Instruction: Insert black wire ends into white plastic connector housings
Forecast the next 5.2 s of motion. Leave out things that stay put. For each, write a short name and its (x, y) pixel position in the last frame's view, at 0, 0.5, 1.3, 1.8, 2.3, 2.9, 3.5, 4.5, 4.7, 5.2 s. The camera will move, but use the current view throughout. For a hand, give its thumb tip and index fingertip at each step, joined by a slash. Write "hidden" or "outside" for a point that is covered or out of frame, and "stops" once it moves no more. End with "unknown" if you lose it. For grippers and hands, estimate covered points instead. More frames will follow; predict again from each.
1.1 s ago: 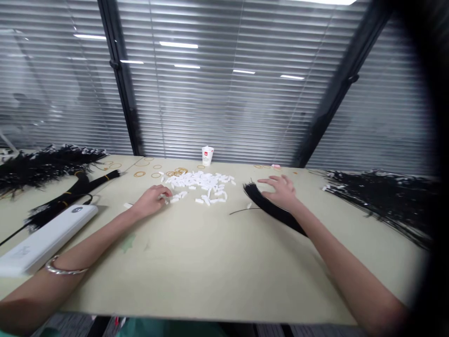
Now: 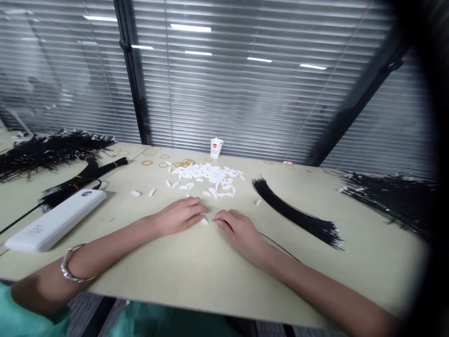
white plastic connector housing: (204, 220) (208, 230) (213, 237) stops
thin black wire: (270, 240) (271, 233) (261, 210) (261, 210) (258, 212) (263, 214) (259, 210) (263, 207) (261, 211) (253, 208)
left hand: (202, 217)/(208, 215) (208, 231)/(213, 231) (210, 238)/(211, 239) (210, 239)/(209, 240) (210, 238)/(209, 240) stops
right hand: (222, 221)/(217, 225) (222, 226)/(220, 231) (232, 228)/(223, 232) (233, 229)/(223, 233) (230, 229)/(220, 235) (230, 228)/(226, 232) (228, 232)/(227, 235) (222, 227)/(223, 230) (220, 228)/(225, 231) (217, 230)/(224, 232)

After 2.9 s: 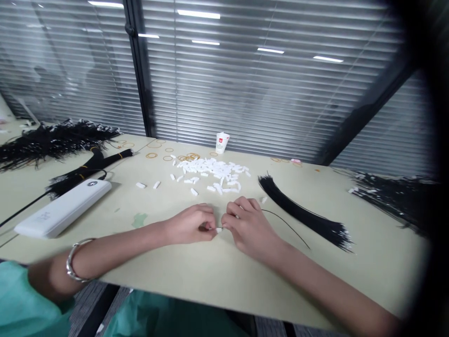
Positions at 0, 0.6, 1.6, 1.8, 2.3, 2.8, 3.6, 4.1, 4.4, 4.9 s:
thin black wire: (270, 212) (266, 208) (270, 205) (268, 209) (260, 205) (236, 205) (237, 198) stops
thin black wire: hidden hidden hidden hidden hidden hidden hidden hidden (294, 175) (280, 204)
right hand: (235, 224)/(230, 228) (233, 228)/(232, 231) (226, 223)/(228, 226) (225, 223)/(230, 227) (222, 225)/(228, 228) (250, 196)/(240, 196) (273, 194)/(277, 197) unknown

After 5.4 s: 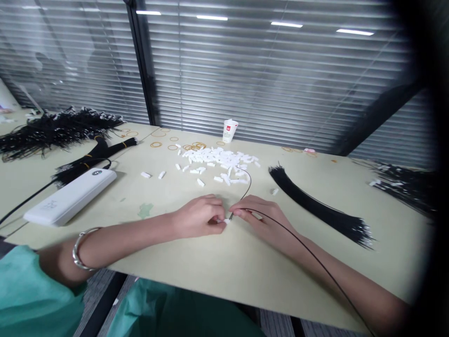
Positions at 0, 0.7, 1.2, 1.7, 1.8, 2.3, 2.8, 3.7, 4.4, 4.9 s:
thin black wire: (302, 243) (295, 253) (289, 261) (309, 230) (298, 247) (279, 257) (277, 261) (277, 260) (266, 267) (269, 271)
thin black wire: hidden hidden hidden hidden hidden hidden hidden (284, 159) (263, 181) (260, 183)
left hand: (223, 223)/(217, 225) (224, 223)/(219, 225) (223, 224)/(219, 225) (223, 223)/(217, 224) (222, 222)/(217, 224) (221, 222)/(217, 224) (222, 222)/(217, 223) (222, 222)/(217, 224) (226, 225)/(226, 227) (229, 230)/(228, 231)
right hand: (239, 210)/(232, 213) (237, 212)/(234, 220) (234, 216)/(233, 222) (245, 207)/(238, 203) (257, 196)/(250, 192) (287, 183)/(283, 186) (287, 188)/(289, 192) (292, 172)/(279, 165) (255, 188)/(249, 198) (247, 198)/(244, 208)

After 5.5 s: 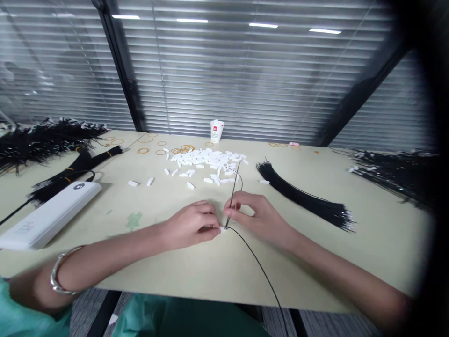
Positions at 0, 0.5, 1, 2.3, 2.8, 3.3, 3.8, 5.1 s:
thin black wire: (234, 188) (207, 186) (206, 185) (220, 186) (229, 190) stops
thin black wire: hidden hidden hidden hidden hidden hidden (267, 178) (254, 180)
right hand: (226, 210)/(230, 217) (226, 220)/(230, 223) (226, 220)/(231, 226) (226, 216)/(232, 221) (275, 185)/(283, 188) unknown

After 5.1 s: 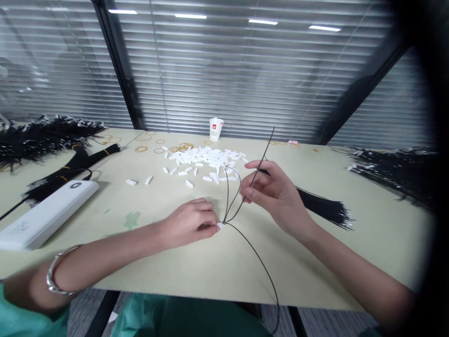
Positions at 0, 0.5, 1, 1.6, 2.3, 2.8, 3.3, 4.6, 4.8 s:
thin black wire: (253, 179) (250, 174) (239, 175) (221, 186) stops
right hand: (246, 189)/(250, 169) (226, 210)/(223, 199) (227, 212)/(226, 219) (225, 214)/(230, 220) (249, 178)/(242, 179) (296, 197)/(301, 195) unknown

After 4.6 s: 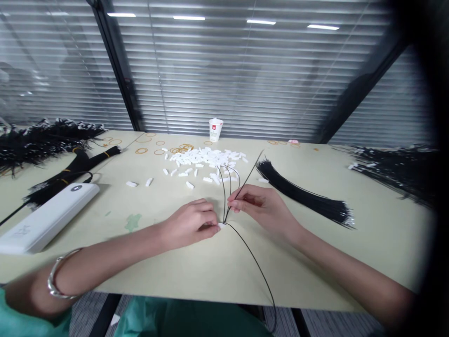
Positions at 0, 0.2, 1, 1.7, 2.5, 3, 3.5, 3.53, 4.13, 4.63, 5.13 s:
thin black wire: (259, 268) (259, 268) (260, 268) (259, 267) (245, 274) (244, 272) (249, 270) (249, 269) stops
thin black wire: (246, 181) (253, 179) (239, 225) (255, 251) (263, 254) (256, 255) (266, 248) (267, 248) (279, 250) (291, 243) (293, 247)
thin black wire: hidden hidden hidden hidden hidden hidden hidden hidden hidden (302, 187) (292, 156)
right hand: (233, 203)/(234, 206) (232, 206)/(235, 209) (231, 209)/(228, 210) (228, 214)/(224, 219) (227, 218)/(224, 224) (229, 218)/(224, 225) (228, 206)/(228, 206) (231, 201)/(230, 202) unknown

